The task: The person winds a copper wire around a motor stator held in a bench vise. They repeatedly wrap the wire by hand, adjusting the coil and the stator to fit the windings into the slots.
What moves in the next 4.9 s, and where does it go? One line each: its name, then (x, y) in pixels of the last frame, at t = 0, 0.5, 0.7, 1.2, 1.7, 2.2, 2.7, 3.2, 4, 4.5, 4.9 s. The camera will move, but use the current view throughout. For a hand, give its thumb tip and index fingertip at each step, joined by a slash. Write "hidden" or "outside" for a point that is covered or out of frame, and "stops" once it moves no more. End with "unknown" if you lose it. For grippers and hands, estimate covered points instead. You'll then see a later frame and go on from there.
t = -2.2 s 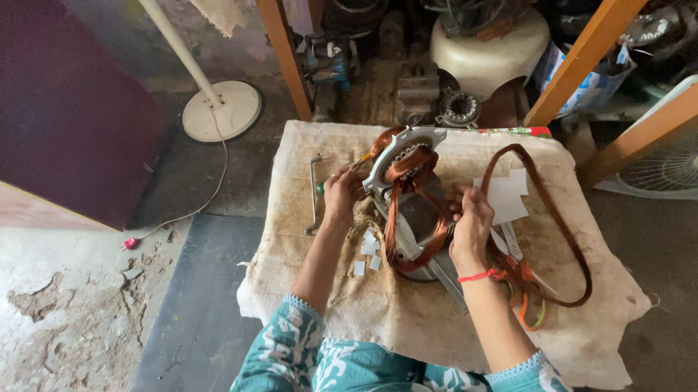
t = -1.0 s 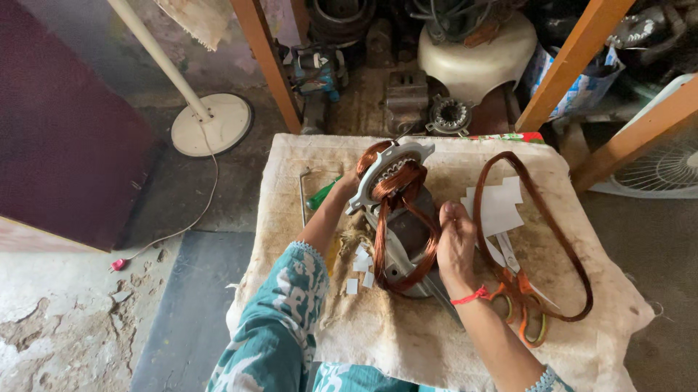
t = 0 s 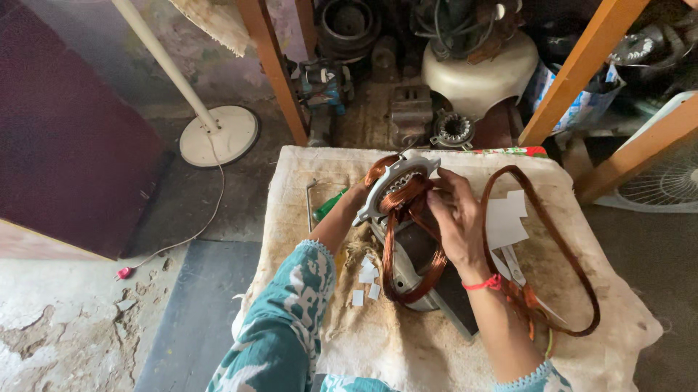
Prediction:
left hand: (399, 185)/(410, 166) (398, 171)/(409, 167) (397, 168)/(409, 171) (399, 181)/(406, 165) (381, 205)/(381, 193) (411, 183)/(419, 163) (408, 175)/(417, 169) (409, 176)/(417, 173) (405, 172)/(411, 173) (402, 181)/(402, 185) (358, 208)/(357, 215)
right hand: (439, 196)/(441, 176) (414, 191)/(421, 176) (418, 190)/(420, 180) (417, 193)/(419, 181) (417, 191)/(422, 171) (415, 191)/(420, 172) (416, 192)/(419, 175) (416, 189)/(419, 174) (416, 192)/(420, 174) (415, 198)/(419, 182) (408, 194)/(414, 182)

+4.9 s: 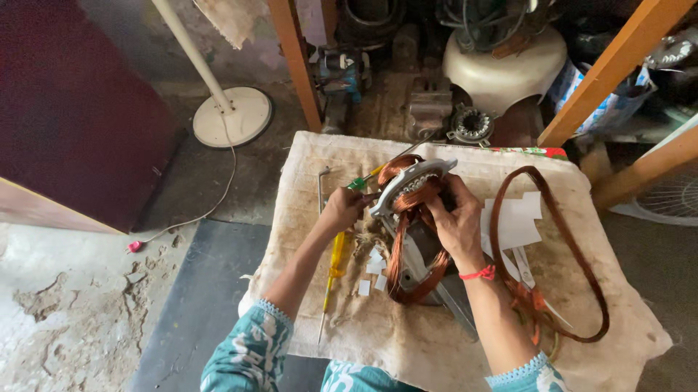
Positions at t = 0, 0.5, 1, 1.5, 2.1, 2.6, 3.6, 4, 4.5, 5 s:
motor stator with grey metal rim and copper windings: (414, 186) (411, 186) (434, 150) (416, 173) (420, 184) (430, 179) (426, 176) (420, 158) (429, 177) (430, 171)
small copper wire coil loop: (419, 258) (424, 258) (438, 240) (474, 232) (480, 226) (485, 222) (488, 224) (485, 190) (536, 207) (496, 200)
left hand: (367, 199)/(366, 206) (365, 213)/(371, 208) (375, 196)/(377, 185) (350, 235)/(349, 216) (420, 180)/(393, 119) (429, 162)/(422, 136) (422, 161)/(419, 141) (412, 142)/(405, 119) (409, 154)/(408, 134) (399, 156)/(407, 140)
right hand: (422, 190)/(429, 178) (424, 185)/(438, 173) (447, 154)/(458, 140) (429, 165)/(435, 135) (424, 177)/(423, 147) (514, 165)/(520, 130) (603, 288)/(604, 270) (431, 253)/(432, 247) (455, 213)/(475, 185) (495, 182)/(526, 128)

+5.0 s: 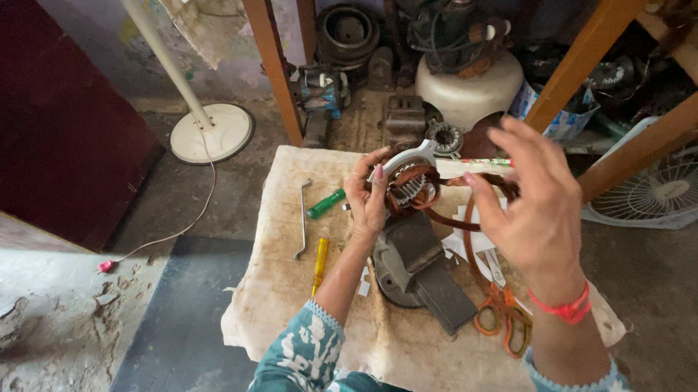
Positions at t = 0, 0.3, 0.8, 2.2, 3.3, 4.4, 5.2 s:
motor stator with grey metal rim and copper windings: (409, 180) (406, 181) (403, 179) (395, 189) (389, 192) stops
small copper wire coil loop: (467, 204) (513, 208) (512, 179) (499, 182) stops
left hand: (381, 166)/(387, 153) (385, 164)/(396, 152) (351, 181)/(361, 165) (392, 201)/(396, 187) (402, 193)/(408, 173) (401, 192)/(407, 168) (408, 180)/(411, 178)
right hand: (464, 183)/(486, 138) (426, 182)/(421, 148) (425, 172)/(407, 149) (404, 177)/(396, 160) (407, 183)/(385, 164) stops

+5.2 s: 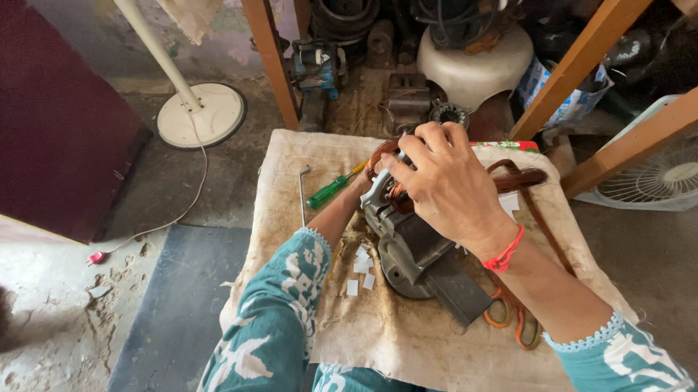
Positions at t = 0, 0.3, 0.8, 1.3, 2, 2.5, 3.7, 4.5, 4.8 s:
small copper wire coil loop: (517, 181) (449, 203) (469, 221) (492, 198) (478, 215) (474, 212) (472, 222) stops
left hand: (409, 167)/(412, 166) (370, 150)/(372, 159) (403, 261)/(398, 253) (497, 247)/(481, 195) (494, 251)/(474, 241) (496, 247)/(476, 240) (482, 261)/(473, 251) (494, 271)/(490, 254) (499, 279)/(495, 234)
right hand: (410, 178)/(387, 156) (426, 223)/(420, 155) (442, 227)/(458, 198) (475, 158)/(475, 166) (475, 182)/(458, 205) (454, 170)/(457, 197) (458, 237)/(481, 204) (500, 241)/(493, 212) (501, 225)/(495, 235)

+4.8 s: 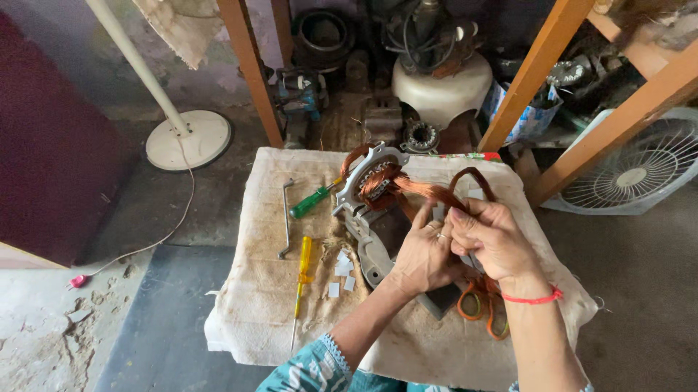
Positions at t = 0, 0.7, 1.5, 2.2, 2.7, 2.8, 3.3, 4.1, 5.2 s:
left hand: (464, 264)/(457, 224) (461, 250)/(442, 248) (445, 250)/(432, 247) (453, 253)/(440, 239) (451, 250)/(443, 246) (445, 251)/(440, 244) (448, 248)/(437, 246) (443, 249)/(436, 245) (453, 243)/(439, 248)
right hand: (460, 214)/(457, 224) (427, 220)/(427, 157) (466, 207)/(443, 157) (455, 206)/(449, 201) (452, 210)/(445, 207) (447, 219)/(437, 199) (445, 174)/(441, 189) (419, 178)/(425, 185) (410, 174)/(408, 173)

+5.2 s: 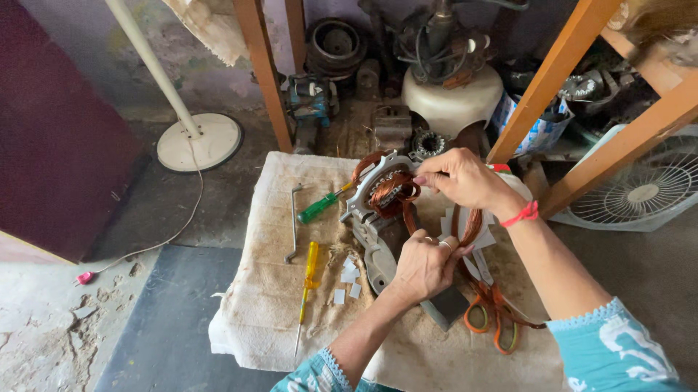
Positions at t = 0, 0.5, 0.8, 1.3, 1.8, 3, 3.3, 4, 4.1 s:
small copper wire coil loop: (446, 218) (452, 213) (442, 207) (462, 211) (458, 213) (454, 203) stops
left hand: (462, 251)/(448, 256) (465, 241)/(455, 245) (461, 252)/(456, 249) (451, 282)/(454, 247) (401, 206)/(337, 140) (380, 176)/(381, 171) (378, 174)/(382, 165) stops
right hand: (421, 180)/(418, 179) (415, 177)/(416, 181) (442, 208)/(449, 191) (406, 211)/(416, 186) (409, 208)/(419, 199) (404, 197)/(413, 208) stops

